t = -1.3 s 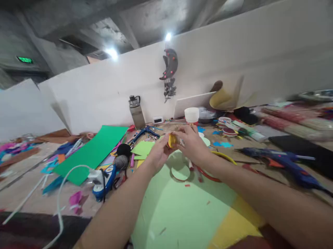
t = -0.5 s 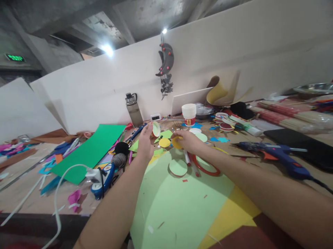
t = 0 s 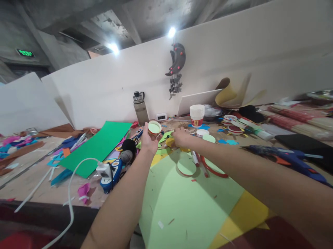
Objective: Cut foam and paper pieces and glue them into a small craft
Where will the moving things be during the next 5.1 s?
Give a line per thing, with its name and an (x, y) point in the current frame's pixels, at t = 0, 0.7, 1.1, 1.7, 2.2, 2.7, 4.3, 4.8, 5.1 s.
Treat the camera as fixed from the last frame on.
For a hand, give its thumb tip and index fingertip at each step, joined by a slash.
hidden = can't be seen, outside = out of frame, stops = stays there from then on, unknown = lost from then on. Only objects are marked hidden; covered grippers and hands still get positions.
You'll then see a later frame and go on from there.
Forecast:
yellow foam circle: (171, 142) (178, 127) (176, 134) (175, 133) (172, 131) hidden hidden (177, 130) (176, 133)
cut paper cup base with green lining: (155, 129) (169, 135) (173, 138) (174, 136) (170, 137) (177, 133) (174, 133) stops
left hand: (147, 122)/(155, 123) (163, 126)/(170, 128) (168, 128)/(176, 128) (167, 126)/(174, 128) (166, 126)/(171, 126) unknown
right hand: (170, 141)/(171, 135) (182, 127)/(183, 126) (181, 132)/(183, 131) (182, 129)/(178, 125) (175, 137)/(172, 127) (184, 122)/(175, 126) (175, 138)/(171, 137) stops

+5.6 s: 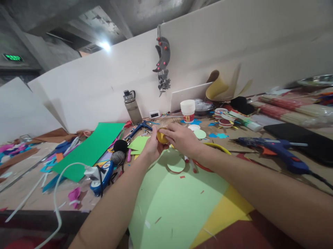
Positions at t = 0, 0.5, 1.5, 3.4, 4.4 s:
yellow foam circle: (162, 137) (164, 135) hidden (162, 130) (176, 121)
cut paper cup base with green lining: (161, 140) (163, 139) (163, 126) (159, 125) (161, 143)
left hand: (155, 124)/(167, 132) (159, 123)/(169, 134) (168, 131)/(162, 116) (155, 125)/(161, 116) (161, 129)/(160, 141)
right hand: (166, 136)/(158, 132) (168, 137)/(159, 130) (164, 128)/(163, 128) (165, 131)/(165, 128) (177, 120)/(178, 114)

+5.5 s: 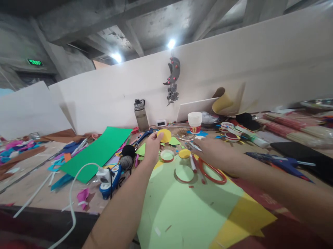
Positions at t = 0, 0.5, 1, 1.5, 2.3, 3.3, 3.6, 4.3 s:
large red-handled scissors: (201, 159) (205, 157) (187, 145) (189, 147) hidden (189, 149) (189, 149) (190, 146)
right hand: (192, 150)/(195, 150) (213, 161)/(208, 148) (182, 147)/(177, 135) (180, 149)/(178, 144) unknown

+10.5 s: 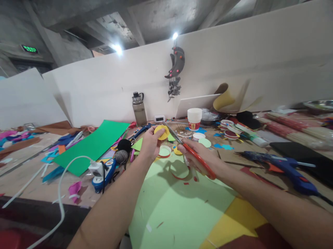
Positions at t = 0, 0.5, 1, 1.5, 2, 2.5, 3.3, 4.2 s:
yellow foam circle: (162, 132) (161, 132) (169, 139) (178, 143) (180, 145) (178, 143) (178, 144) (181, 143)
cut paper cup base with green lining: (164, 151) (164, 151) (164, 151) (164, 151) (166, 148) (170, 142) (173, 140) (181, 148)
large red-handled scissors: (187, 147) (190, 143) (196, 148) (203, 163) stops
left hand: (167, 128)/(161, 127) (166, 128)/(161, 128) (170, 135)/(164, 136) (178, 138)/(172, 139) (171, 149)/(167, 146) (178, 151)/(176, 135) (178, 141)/(176, 134) (183, 148)/(182, 141)
right hand: (175, 147)/(185, 151) (179, 143)/(185, 147) (198, 150)/(201, 146) (178, 149)/(176, 130) (179, 148)/(179, 136) (178, 147)/(177, 134) (179, 145)/(177, 134) (183, 146)/(184, 144)

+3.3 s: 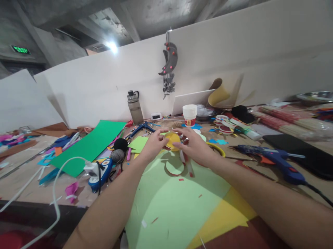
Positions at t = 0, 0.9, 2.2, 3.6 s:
cut paper cup base with green lining: (167, 138) (175, 145) (172, 138) (176, 143)
left hand: (172, 139)/(171, 131) (177, 145)/(176, 138) (168, 131)/(167, 135) (177, 142)/(175, 137)
right hand: (174, 142)/(172, 131) (178, 143)/(178, 141) (179, 137)/(179, 134) (175, 140)/(179, 139)

